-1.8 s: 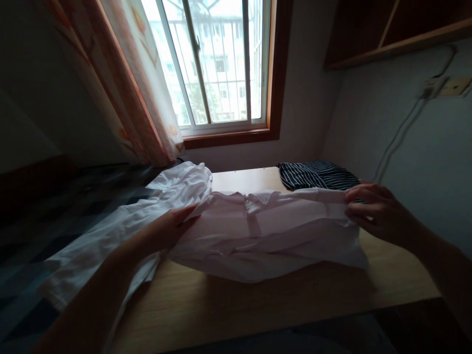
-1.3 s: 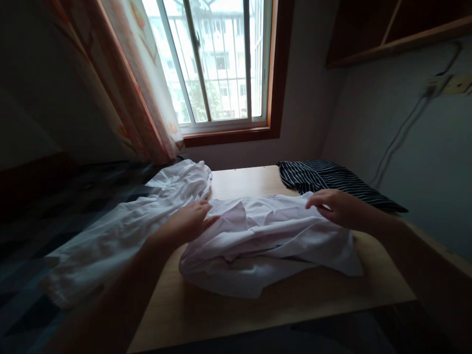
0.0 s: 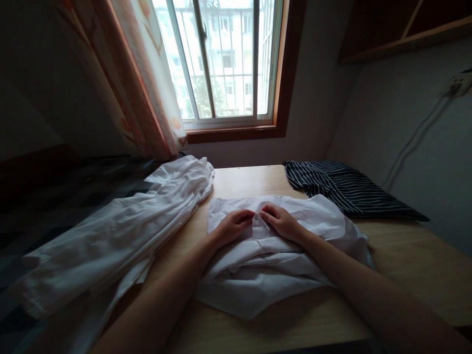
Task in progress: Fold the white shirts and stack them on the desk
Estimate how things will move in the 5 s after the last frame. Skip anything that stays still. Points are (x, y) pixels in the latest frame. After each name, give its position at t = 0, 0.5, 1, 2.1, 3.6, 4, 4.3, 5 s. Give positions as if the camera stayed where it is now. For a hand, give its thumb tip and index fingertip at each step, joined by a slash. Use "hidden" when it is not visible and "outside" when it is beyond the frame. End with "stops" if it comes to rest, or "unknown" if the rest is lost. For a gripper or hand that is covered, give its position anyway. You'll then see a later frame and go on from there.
left hand: (253, 221)/(258, 219) (258, 220)/(257, 224) (257, 220)/(254, 221) (246, 210)/(253, 208) (251, 218)/(254, 220) (252, 219)/(256, 221) (247, 209)/(239, 217) (263, 222)/(268, 218)
right hand: (260, 214)/(262, 219) (260, 215)/(261, 219) (258, 219)/(257, 220) (274, 199)/(275, 202) (271, 208)/(269, 209) (257, 222)/(256, 215) (273, 200)/(275, 207) (276, 196)/(278, 203)

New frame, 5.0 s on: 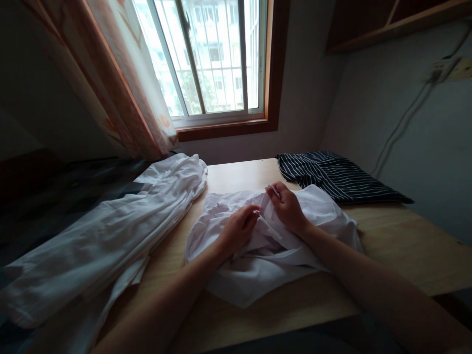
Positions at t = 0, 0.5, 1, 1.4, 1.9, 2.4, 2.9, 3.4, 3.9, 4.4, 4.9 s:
white shirt: (270, 242) (269, 243) (269, 242) (269, 242) (270, 241) (267, 241) (261, 237) stops
left hand: (256, 215)/(261, 211) (259, 217)/(260, 214) (255, 216)/(260, 215) (259, 215)/(262, 216) (258, 214)/(254, 219) (240, 198)/(238, 206) (237, 200)/(236, 208) (247, 207)/(249, 204) (251, 211)/(254, 211) (254, 212)/(256, 207) (255, 210)/(252, 211)
right hand: (268, 189)/(270, 195) (266, 191)/(269, 199) (264, 192)/(268, 200) (278, 182)/(280, 190) unknown

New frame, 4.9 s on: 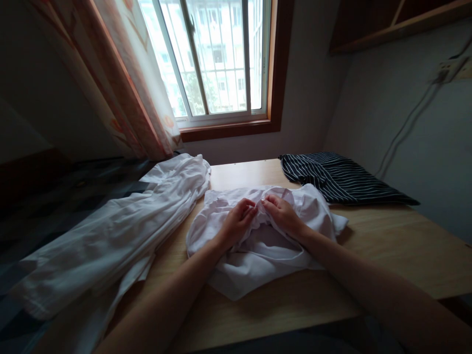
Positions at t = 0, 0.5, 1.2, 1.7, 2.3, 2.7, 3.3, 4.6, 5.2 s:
white shirt: (264, 237) (263, 237) (264, 237) (263, 237) (261, 239) (261, 240) (264, 246) (267, 250) (267, 252)
left hand: (258, 210)/(255, 210) (256, 209)/(252, 211) (260, 216)/(256, 218) (253, 207)/(249, 211) (224, 184)/(223, 191) (229, 190)/(228, 194) (261, 221)/(261, 210) (265, 218)/(267, 214) (264, 215)/(261, 213)
right hand: (263, 201)/(264, 208) (259, 211)/(251, 202) (260, 216)/(260, 216) (260, 212)/(262, 213) (280, 182)/(286, 183) (284, 181)/(290, 177) (279, 188)/(278, 182) (281, 186)/(279, 183) (279, 191)/(271, 188)

